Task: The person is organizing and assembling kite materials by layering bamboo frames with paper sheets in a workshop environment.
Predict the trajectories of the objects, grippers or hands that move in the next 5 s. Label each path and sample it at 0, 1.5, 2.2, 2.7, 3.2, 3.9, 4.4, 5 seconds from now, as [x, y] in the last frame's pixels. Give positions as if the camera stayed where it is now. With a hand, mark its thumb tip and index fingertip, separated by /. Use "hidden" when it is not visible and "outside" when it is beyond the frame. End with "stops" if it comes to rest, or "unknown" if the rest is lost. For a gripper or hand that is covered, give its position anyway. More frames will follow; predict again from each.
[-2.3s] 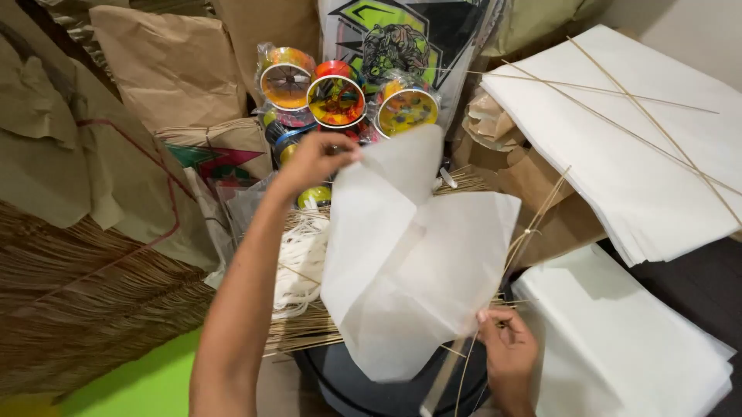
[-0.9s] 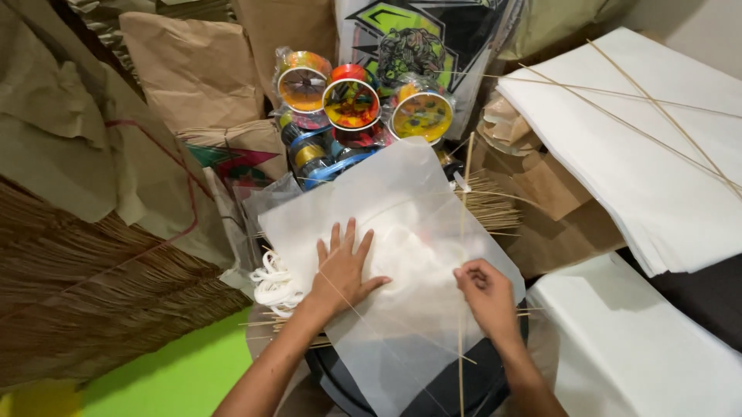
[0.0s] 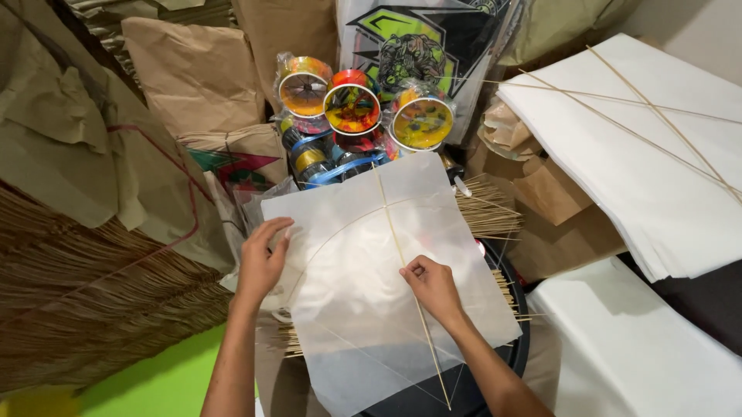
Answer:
bamboo kite frame: [412, 284] [401, 299] [397, 286] [390, 286] [381, 286] stops
left hand: [286, 235]/[296, 220] [398, 271]/[397, 254] [399, 264]/[397, 249] [388, 263]/[393, 255] [383, 271]/[388, 256] [389, 272]/[392, 258] [387, 275]/[389, 262] [387, 277]/[387, 262]
right hand: [405, 274]/[408, 275] [401, 283]/[396, 285] [471, 282]/[485, 269] [486, 294]/[485, 291] [500, 252]/[484, 247] [500, 253]/[484, 248] [459, 233]/[450, 228] [396, 195]/[383, 187]

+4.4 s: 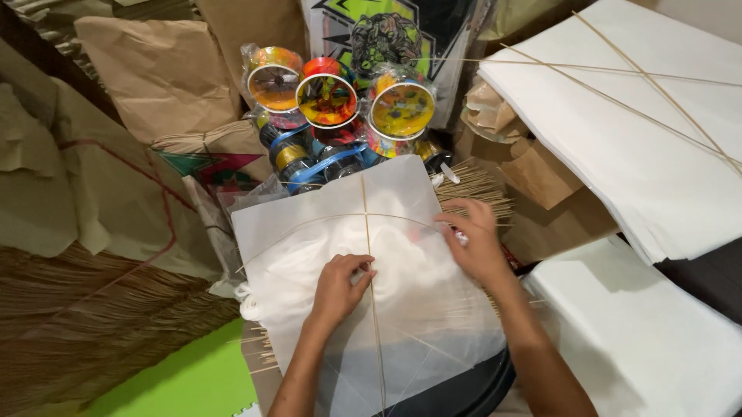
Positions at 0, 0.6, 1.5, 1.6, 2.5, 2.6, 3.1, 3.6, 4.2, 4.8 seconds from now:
right hand: [444, 226]/[434, 222] [378, 190]/[363, 182] [380, 198]/[362, 196] [382, 197]/[361, 195] [380, 195]/[361, 199] [380, 201]/[362, 207] [377, 207]/[364, 189] [467, 210]/[450, 195] [489, 242]/[466, 238] [478, 234]/[459, 225]

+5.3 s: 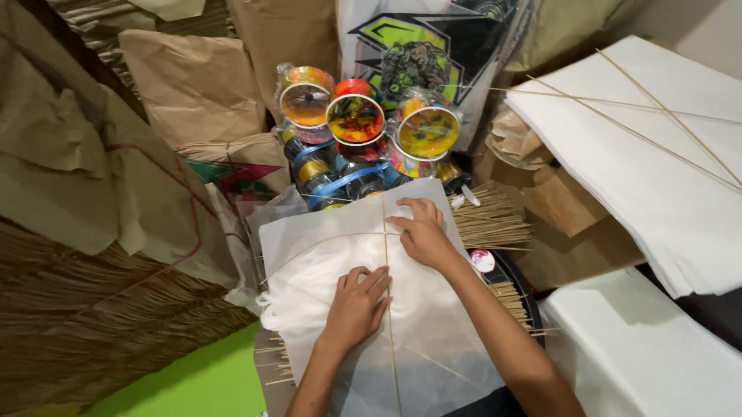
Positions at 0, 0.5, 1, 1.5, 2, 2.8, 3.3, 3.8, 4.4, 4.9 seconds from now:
right hand: [408, 231]/[386, 226] [401, 229]/[384, 232] [403, 227]/[387, 234] [405, 219]/[383, 228] [410, 242]/[391, 250] [505, 265]/[489, 265] [466, 254]/[451, 245] [408, 248]/[385, 239] [410, 257]/[391, 256] [450, 244]/[430, 235]

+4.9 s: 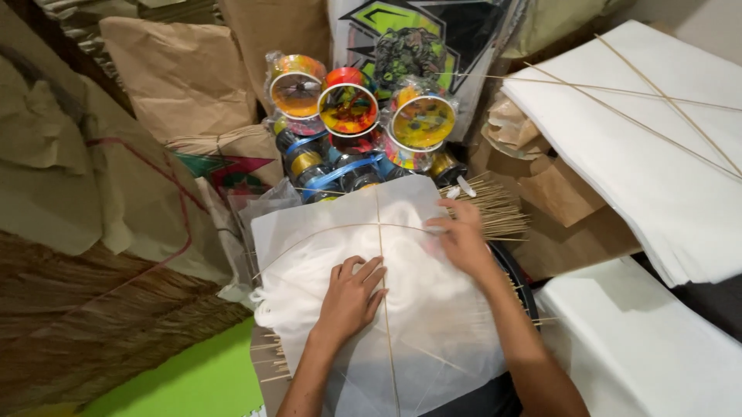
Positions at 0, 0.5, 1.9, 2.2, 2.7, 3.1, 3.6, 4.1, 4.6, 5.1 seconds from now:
right hand: [446, 236]/[426, 226] [494, 260]/[474, 252] [488, 264]/[482, 261] [490, 261]/[485, 250] [416, 263]/[401, 256] [403, 262]/[384, 258] [399, 247]/[381, 241] [400, 242]/[383, 234] [451, 261]/[431, 254] [494, 260]/[480, 254]

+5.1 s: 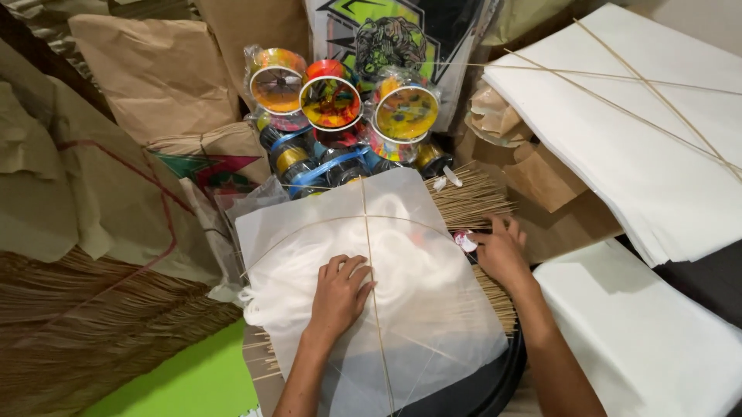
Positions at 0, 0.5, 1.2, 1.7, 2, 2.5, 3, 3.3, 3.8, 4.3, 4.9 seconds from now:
left hand: [372, 284]/[370, 271] [372, 283]/[370, 270] [372, 283]/[369, 271] [371, 284]/[364, 270] [371, 285]/[362, 268] [372, 285]/[362, 269] [372, 285]/[363, 268] [370, 287]/[370, 284] [369, 298]/[371, 288] [375, 303]/[371, 294] [374, 306]/[372, 299]
right hand: [482, 249]/[468, 243] [481, 246]/[464, 235] [394, 269]/[372, 264] [390, 268]/[371, 262] [393, 263]/[373, 258] [396, 275]/[376, 271] [413, 272]/[388, 264] [492, 240]/[475, 235] [483, 246]/[472, 241] [469, 243]/[446, 239] [395, 266]/[373, 260]

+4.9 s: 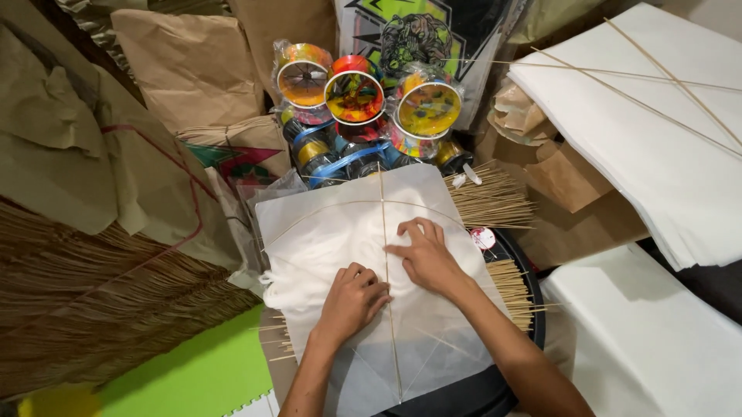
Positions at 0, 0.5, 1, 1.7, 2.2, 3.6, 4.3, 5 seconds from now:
left hand: [388, 297]/[385, 291] [387, 298]/[385, 290] [387, 299]/[386, 290] [392, 291]/[387, 289] [387, 292]/[382, 288] [386, 292]/[382, 289] [382, 289]/[382, 276] [366, 277]/[388, 274]
right hand: [409, 260]/[388, 253] [409, 256]/[388, 253] [406, 269]/[392, 269] [509, 246]/[482, 242] [507, 242]/[476, 238] [505, 245]/[481, 241] [474, 246]/[465, 238] [395, 317]/[391, 291]

